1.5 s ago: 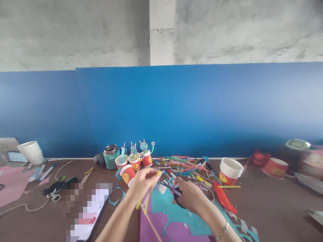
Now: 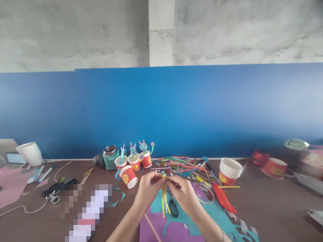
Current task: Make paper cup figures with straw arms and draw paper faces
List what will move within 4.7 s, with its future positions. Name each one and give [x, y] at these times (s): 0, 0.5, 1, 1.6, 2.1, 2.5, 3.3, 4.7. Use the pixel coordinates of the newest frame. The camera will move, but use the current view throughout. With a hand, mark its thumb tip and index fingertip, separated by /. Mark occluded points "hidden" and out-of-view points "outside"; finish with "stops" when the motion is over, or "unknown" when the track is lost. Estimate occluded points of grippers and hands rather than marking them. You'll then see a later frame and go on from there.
yellow straw bundle: [165, 193] [168, 193] [166, 198] [176, 185] [179, 181] [186, 167] [182, 164] [160, 193]
red paper cup: [129, 177] [129, 177] [129, 177] [129, 175] [138, 177] [160, 185] [169, 198] [159, 199]
left hand: [166, 178]/[165, 181] [171, 186]/[166, 181] [168, 195]/[168, 184] [135, 173]/[129, 174] [141, 179]/[139, 175] [158, 187]/[162, 185] [170, 215]/[171, 192] [166, 181]/[165, 185]
right hand: [167, 182]/[162, 182] [168, 179]/[168, 184] [171, 183]/[172, 190] [175, 175]/[176, 180] [182, 169]/[180, 174] [197, 160]/[193, 159] [195, 161]/[189, 156] [177, 189]/[171, 187]

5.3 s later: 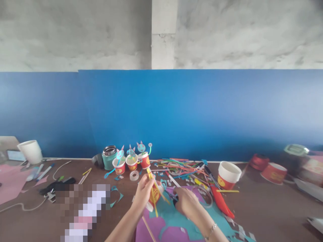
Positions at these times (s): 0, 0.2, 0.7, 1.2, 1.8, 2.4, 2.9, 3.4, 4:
black-handled scissors: [174, 197] [176, 198] [167, 192] [163, 191] [172, 182] [173, 202] [176, 208] stops
yellow straw bundle: [153, 190] [153, 190] [152, 189] [153, 191] [157, 192] [162, 198] [165, 201] [168, 209] [164, 201]
left hand: [156, 177]/[154, 178] [155, 176]/[153, 175] [154, 176]/[153, 174] [157, 177]/[155, 177] [160, 179]/[159, 179] [166, 186]/[164, 183] [171, 194]/[167, 188] [167, 187]/[164, 193] [166, 183]/[164, 183]
right hand: [181, 203]/[174, 195] [180, 204]/[178, 200] [162, 196]/[163, 197] [158, 191]/[159, 194] [166, 182]/[168, 180] [175, 202]/[174, 193] [164, 188]/[170, 191] [166, 195]/[171, 199] [167, 184]/[164, 186]

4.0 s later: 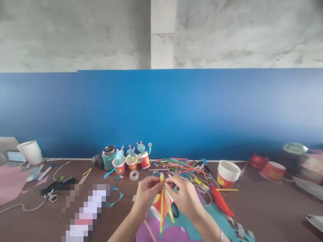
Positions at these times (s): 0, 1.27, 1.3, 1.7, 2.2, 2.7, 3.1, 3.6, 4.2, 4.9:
yellow straw bundle: [164, 200] [163, 202] [163, 202] [163, 202] [160, 205] [163, 206] [164, 201] [148, 193] [160, 201] [161, 203]
left hand: [165, 182]/[164, 183] [163, 182]/[160, 184] [163, 181]/[160, 184] [164, 181]/[161, 183] [166, 194]/[166, 194] [164, 195]/[166, 197] [171, 187]/[167, 192] [156, 183]/[153, 188] [163, 179]/[167, 186] [164, 179]/[162, 188]
right hand: [167, 183]/[164, 185] [166, 185]/[164, 187] [166, 185]/[163, 187] [162, 186]/[163, 189] [171, 196]/[171, 201] [178, 198]/[176, 202] [170, 192]/[171, 194] [186, 177]/[189, 187] [162, 186]/[163, 192] [167, 182]/[168, 188]

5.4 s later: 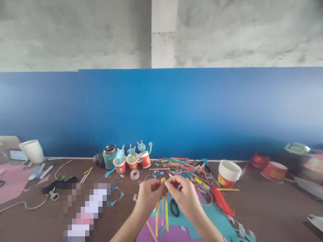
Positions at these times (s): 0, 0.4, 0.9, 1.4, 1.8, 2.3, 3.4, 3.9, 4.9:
yellow straw bundle: [163, 203] [162, 204] [165, 205] [168, 207] [166, 203] [139, 188] [137, 185] [148, 192] [146, 189]
red paper cup: [157, 205] [157, 205] [157, 205] [157, 205] [157, 205] hidden [159, 213] stops
clear tape roll: [135, 175] [135, 175] [135, 175] [135, 175] [135, 175] hidden [153, 175] [165, 181] [162, 180]
left hand: [168, 182]/[167, 192] [170, 187]/[168, 190] [174, 188]/[174, 196] [176, 189]/[176, 200] [174, 187]/[173, 194] [148, 170]/[147, 169] [151, 177]/[149, 180] [163, 181]/[162, 184] [158, 181]/[160, 181]

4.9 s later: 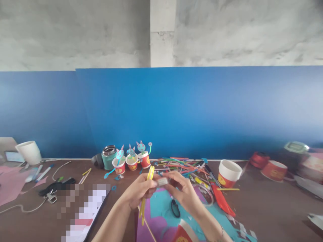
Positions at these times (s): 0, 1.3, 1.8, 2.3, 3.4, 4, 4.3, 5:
yellow straw bundle: [146, 191] [137, 187] [137, 187] hidden [148, 188] [150, 182] [148, 177] [151, 177]
red paper cup: [184, 233] hidden [156, 193] [155, 204] stops
clear tape roll: [162, 182] [149, 168] [146, 167] [152, 176] [162, 183] [167, 193] [162, 183] [163, 183]
left hand: [158, 182]/[160, 182] [147, 168]/[145, 170] [146, 163]/[145, 171] unknown

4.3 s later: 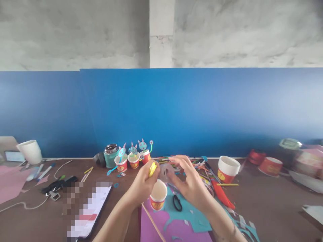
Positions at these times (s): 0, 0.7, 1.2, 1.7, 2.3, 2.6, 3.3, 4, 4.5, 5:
yellow straw bundle: [152, 169] [155, 170] [165, 165] [170, 167] [167, 167] [168, 172] [163, 181] [161, 170] [162, 169] [165, 178]
clear tape roll: [167, 173] [167, 174] [170, 178] [171, 180] [170, 177] [171, 176] [168, 173] [168, 176] [167, 178] [167, 171]
left hand: [162, 166]/[159, 175] [163, 167]/[161, 172] [165, 168]/[167, 173] [167, 172]/[173, 169] [167, 168]/[167, 174] [169, 169]/[167, 178] [175, 185]/[169, 183] [161, 173]/[162, 177] [163, 165]/[161, 172] [173, 177]/[163, 174]
right hand: [169, 174]/[166, 163] [167, 173]/[163, 169] [170, 170]/[166, 173] [170, 168]/[169, 175] [168, 172]/[165, 169] [168, 178]/[167, 168] [168, 173]/[164, 162] [169, 176]/[166, 168] [171, 183]/[165, 168] [177, 181]/[166, 162]

